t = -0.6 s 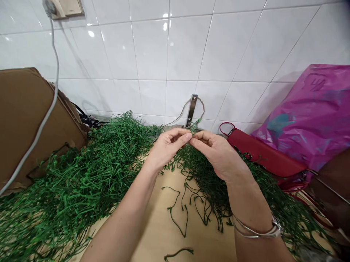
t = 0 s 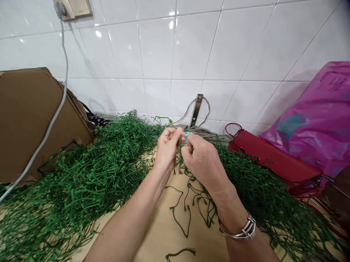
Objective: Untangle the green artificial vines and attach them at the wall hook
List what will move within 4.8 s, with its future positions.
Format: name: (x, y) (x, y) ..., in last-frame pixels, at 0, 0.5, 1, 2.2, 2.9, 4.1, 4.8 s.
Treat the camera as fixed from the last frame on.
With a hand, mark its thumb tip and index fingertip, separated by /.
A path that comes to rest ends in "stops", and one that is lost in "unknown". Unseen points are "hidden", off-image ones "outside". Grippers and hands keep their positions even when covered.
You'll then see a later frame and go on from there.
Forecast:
green plastic vine sprig: (173, 127) (190, 128) (191, 129) (186, 118) (156, 112) (181, 121) (186, 127)
left hand: (177, 125)/(172, 132) (200, 136)/(197, 138) (194, 132)/(191, 138) (186, 129)/(185, 130) (170, 119)/(171, 117) (190, 139)/(185, 140) (197, 141)/(188, 141)
right hand: (191, 147)/(194, 151) (196, 139)/(196, 145) (192, 140)/(197, 148) (187, 141)/(186, 152) (236, 148)/(235, 151) (196, 141)/(193, 140) (241, 137)/(236, 136)

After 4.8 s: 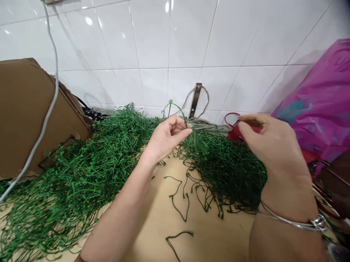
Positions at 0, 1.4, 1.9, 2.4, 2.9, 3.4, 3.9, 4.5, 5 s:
green plastic vine sprig: (183, 116) (188, 119) (194, 119) (197, 115) (180, 106) (177, 110) (162, 108) (170, 107) (152, 87)
left hand: (194, 131)/(186, 131) (196, 130)/(189, 131) (206, 128)/(197, 129) (203, 125)/(199, 124) (193, 120)/(188, 123) (196, 121)/(188, 124) (182, 113)/(175, 119) (188, 113)/(179, 119) (150, 103)/(150, 100)
right hand: (241, 125)/(236, 124) (194, 131)/(193, 135) (198, 131)/(202, 135) (205, 124)/(207, 128) (241, 126)/(237, 128) (197, 132)/(195, 134) (237, 134)/(234, 134) (186, 129)/(189, 141) (165, 157)/(183, 168)

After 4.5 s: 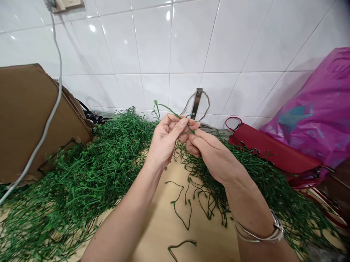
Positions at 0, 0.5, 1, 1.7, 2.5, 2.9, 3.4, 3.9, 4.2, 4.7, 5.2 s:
green plastic vine sprig: (172, 112) (154, 93) hidden hidden hidden hidden hidden hidden hidden hidden hidden
green plastic vine sprig: hidden hidden hidden (191, 128) (192, 144) (168, 139) (175, 149) (173, 156) (173, 146) (184, 117) (183, 126)
left hand: (189, 119)/(181, 124) (152, 108)/(153, 105) (168, 122)/(169, 120) (182, 126)/(185, 125) (185, 149)/(186, 147) (160, 134)/(164, 138) (158, 142)/(165, 146) (157, 149)/(159, 146) (171, 144)/(175, 144) (174, 118)/(174, 120) (180, 120)/(181, 123)
right hand: (188, 134)/(191, 146) (167, 163)/(186, 174) (226, 136)/(222, 132) (212, 136)/(206, 136) (240, 120)/(251, 121) (259, 129)/(252, 129) (194, 158)/(200, 159) (178, 164)/(187, 152) (168, 152)/(181, 129) (195, 102)/(198, 91) (194, 123)/(190, 123)

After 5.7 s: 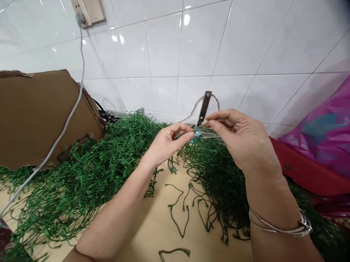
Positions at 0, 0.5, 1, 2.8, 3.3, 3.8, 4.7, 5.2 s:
green plastic vine sprig: (192, 132) (191, 128) (190, 139) (189, 148) (196, 141) (186, 154) (193, 145) (183, 154)
left hand: (196, 135)/(193, 135) (192, 128)/(191, 128) (197, 137)/(197, 133) (199, 135)/(196, 137) (203, 136)/(198, 139) (201, 136)/(193, 142) (203, 136)/(197, 141) (202, 133)/(194, 140)
right hand: (207, 121)/(205, 119) (194, 129)/(194, 130) (204, 137)/(203, 140) (262, 141)/(261, 143) (202, 139)/(200, 141) (228, 123)/(224, 124) (207, 138)/(204, 141) (266, 133)/(264, 138)

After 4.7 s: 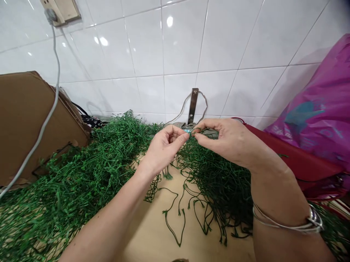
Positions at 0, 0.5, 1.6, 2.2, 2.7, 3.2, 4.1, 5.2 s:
green plastic vine sprig: (182, 144) (172, 155) (174, 154) (174, 154) (178, 150) (190, 139) (188, 129) (190, 128)
left hand: (191, 134)/(186, 140) (189, 130)/(183, 139) (188, 127)/(181, 138) (192, 131)/(183, 141) (192, 129)/(184, 140) (198, 136)/(193, 140) (183, 127)/(176, 133) (186, 132)/(181, 139)
right hand: (195, 135)/(193, 139) (252, 125)/(251, 131) (235, 120)/(223, 118) (209, 132)/(204, 141) (189, 126)/(186, 130) (215, 108)/(212, 107) (191, 128)/(188, 132) (193, 127)/(193, 129)

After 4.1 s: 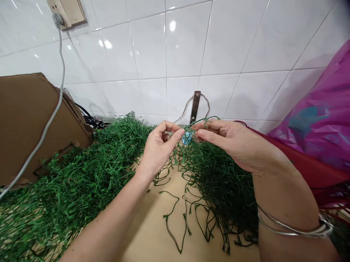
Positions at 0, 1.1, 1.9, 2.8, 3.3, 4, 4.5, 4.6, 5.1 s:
green plastic vine sprig: (190, 132) (193, 131) (207, 146) (196, 134) (195, 127) (193, 132) (211, 140) (194, 131) (189, 129)
left hand: (186, 130)/(179, 135) (188, 135)/(184, 142) (198, 141)/(195, 148) (190, 136)/(187, 143) (191, 131)/(187, 139) (192, 137)/(190, 150) (206, 144)/(208, 156) (196, 138)/(201, 149) (195, 137)/(191, 141)
right hand: (194, 132)/(191, 135) (195, 130)/(196, 132) (230, 128)/(226, 133) (201, 135)/(198, 140) (255, 133)/(250, 137) (202, 134)/(198, 132) unknown

